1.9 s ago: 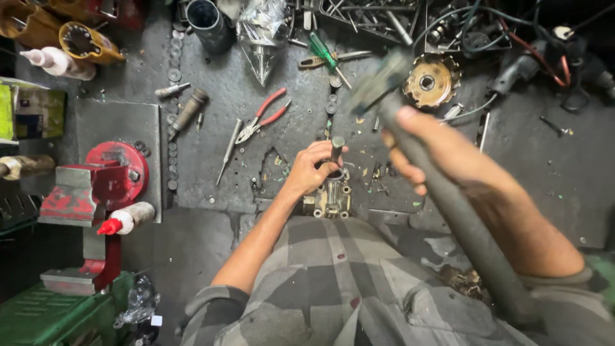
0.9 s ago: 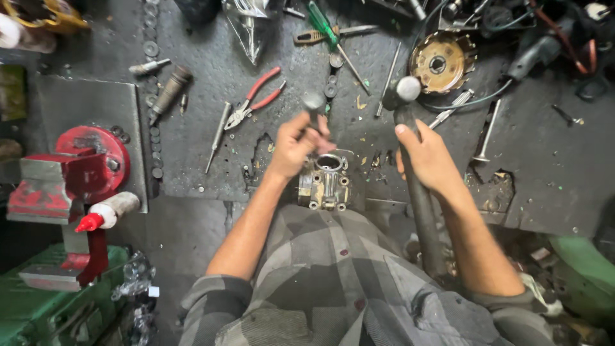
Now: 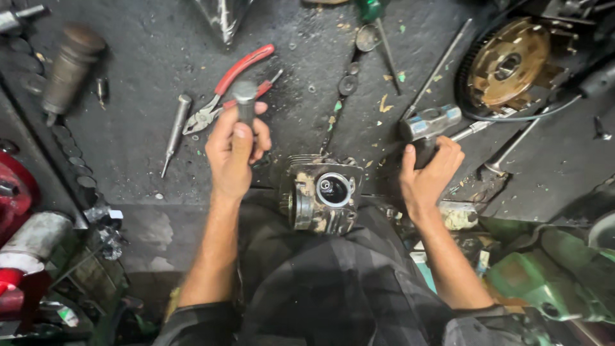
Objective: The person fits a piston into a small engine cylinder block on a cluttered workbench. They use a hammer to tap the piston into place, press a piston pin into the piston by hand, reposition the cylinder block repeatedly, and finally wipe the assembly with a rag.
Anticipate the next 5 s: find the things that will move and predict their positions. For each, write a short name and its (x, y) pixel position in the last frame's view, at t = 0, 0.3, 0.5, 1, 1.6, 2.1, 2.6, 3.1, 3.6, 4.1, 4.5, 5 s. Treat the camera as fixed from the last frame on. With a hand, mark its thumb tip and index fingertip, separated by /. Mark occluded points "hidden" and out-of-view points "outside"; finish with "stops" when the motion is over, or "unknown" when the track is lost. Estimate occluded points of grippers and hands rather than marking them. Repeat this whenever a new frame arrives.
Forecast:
steel hammer with long dark handle: (426, 159) (429, 158) (432, 158) (424, 160) (419, 171) (417, 231) outside outside (451, 300) (418, 192) (409, 177) (409, 177)
steel drift punch: (245, 108) (250, 123) (243, 133) (263, 167) (348, 202) (349, 184) (350, 181) (350, 182) (347, 182) (339, 72) (321, 71) (321, 71)
left hand: (242, 126)/(259, 108) (249, 136)/(251, 113) (245, 140)/(246, 121) (289, 172)/(282, 151) (345, 213)/(364, 200) (350, 207)/(352, 194) (352, 211)/(347, 193) (352, 208)/(348, 195) (349, 204)/(349, 195) (349, 102)/(340, 67) (321, 196)/(328, 144) (303, 237)/(300, 179)
right hand: (409, 148)/(435, 140) (411, 148)/(437, 139) (411, 148)/(437, 139) (408, 150)/(433, 142) (408, 156)/(434, 148) (429, 199)/(408, 194) outside outside/(506, 306) (437, 263)/(412, 264) (412, 162)/(434, 145) (406, 177)/(415, 161) (359, 211)/(353, 172)

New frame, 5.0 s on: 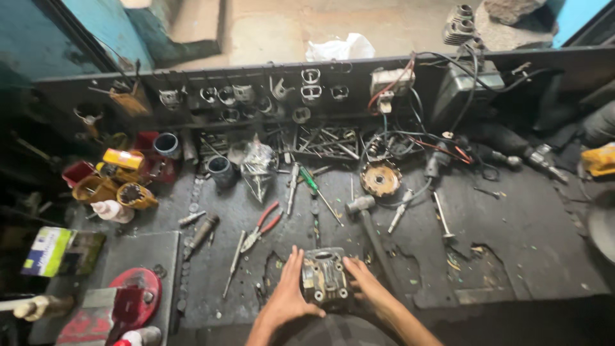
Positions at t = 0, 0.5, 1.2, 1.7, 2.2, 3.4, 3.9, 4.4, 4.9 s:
finned aluminium engine cylinder head: (324, 277) (331, 277) (338, 313) (331, 325) (329, 334) outside (323, 335) (329, 261) (319, 267)
left hand: (323, 317)/(301, 251) (321, 314)/(308, 265) outside/(302, 304) outside/(288, 310) outside/(287, 316) outside/(294, 333) outside/(289, 300) (266, 255)/(250, 226) (274, 283)/(280, 235)
right hand: (344, 260)/(344, 258) (352, 295)/(358, 242) (366, 334)/(363, 261) (358, 329)/(358, 279) (354, 333)/(353, 289) (351, 340)/(351, 298) (343, 327)/(347, 300) (387, 252)/(364, 202) (356, 244)/(339, 209)

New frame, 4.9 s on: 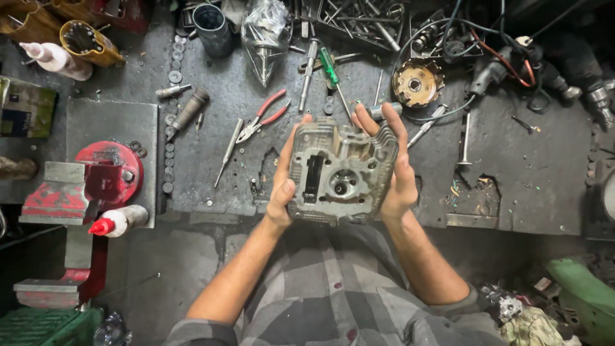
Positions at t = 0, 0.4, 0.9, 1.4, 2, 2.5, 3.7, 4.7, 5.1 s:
finned aluminium engine cylinder head: (339, 171) (334, 171) (331, 171) (327, 167) (322, 130) (328, 136) stops
left hand: (292, 184)/(300, 126) (301, 168)/(304, 136) (305, 162)/(308, 140) (300, 152)/(305, 134) (296, 90)/(296, 83) (301, 203)/(287, 191) outside outside outside
right hand: (404, 157)/(386, 107) (378, 142)/(362, 120) (365, 144)/(357, 128) (362, 139)/(357, 126) (370, 121)/(367, 113) (363, 184)/(363, 167) outside outside outside

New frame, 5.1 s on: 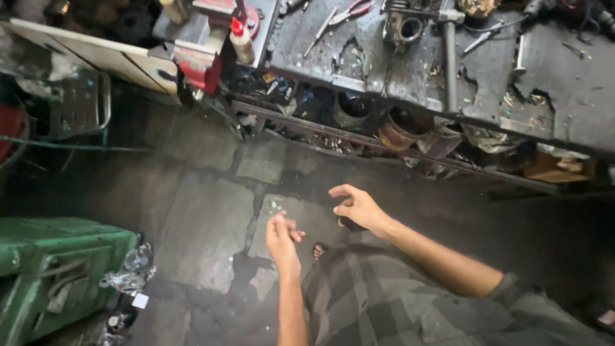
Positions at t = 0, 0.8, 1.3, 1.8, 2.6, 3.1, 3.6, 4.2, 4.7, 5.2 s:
small dark-stemmed engine valve: (576, 50) (576, 50) (576, 50) (576, 50) (576, 50) (570, 50) (554, 35) (437, 54) (425, 62) (460, 52)
left hand: (284, 217)/(283, 210) (423, 84)/(432, 71) (426, 29)/(423, 19) outside/(362, 5) (349, 4)/outside (372, 19)/(373, 6) (437, 24)/(445, 12) outside outside/(454, 2) outside/(376, 16)
right hand: (337, 209)/(331, 198) (385, 47)/(356, 53) (396, 30)/(369, 35) (365, 0)/(352, 9) outside outside outside outside outside outside

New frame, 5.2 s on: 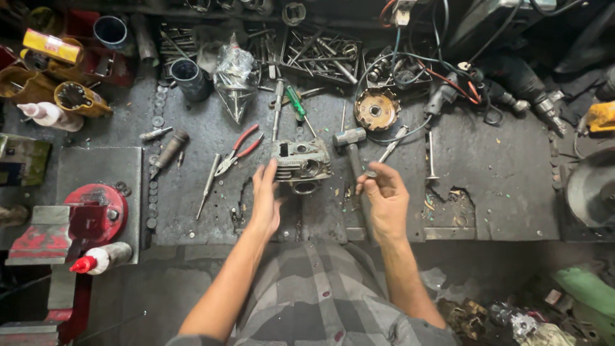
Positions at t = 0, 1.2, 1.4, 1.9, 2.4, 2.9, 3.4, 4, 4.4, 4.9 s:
finned aluminium engine cylinder head: (301, 164) (293, 199) (298, 199) (303, 197) (303, 195) (302, 190) (299, 198) (302, 199) stops
small dark-stemmed engine valve: (370, 175) (305, 193) (308, 193) (311, 193) (311, 194) (309, 193) (307, 204) stops
left hand: (273, 168)/(264, 166) (283, 221)/(268, 180) (288, 220)/(273, 180) (294, 219)/(280, 178) (292, 217)/(278, 177) (293, 212)/(270, 179) (289, 214)/(294, 206) (292, 215)/(297, 206) stops
right hand: (367, 182)/(373, 165) (310, 191)/(313, 184) (309, 193)/(313, 187) (312, 195)/(316, 190) (318, 210)/(313, 193) (314, 211)/(322, 182) (308, 222)/(310, 194) (311, 220)/(310, 203) (313, 220)/(312, 204) (315, 216)/(312, 201)

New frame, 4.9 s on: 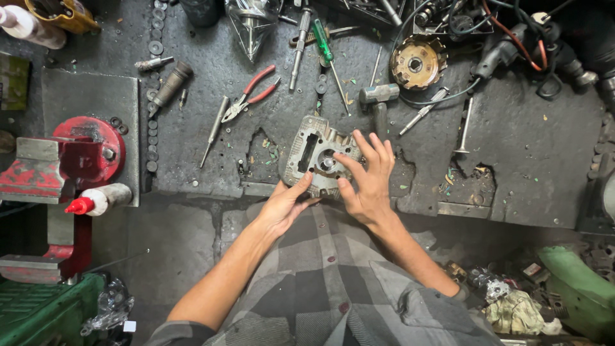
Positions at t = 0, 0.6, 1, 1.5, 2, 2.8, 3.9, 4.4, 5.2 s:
right hand: (333, 179)/(331, 161) (336, 174)/(329, 164) (330, 179)/(329, 161) (332, 180)/(328, 161) (333, 176)/(330, 156) (337, 177)/(331, 161) (328, 170)/(330, 159) (337, 163)/(336, 158) (341, 178)/(337, 153)

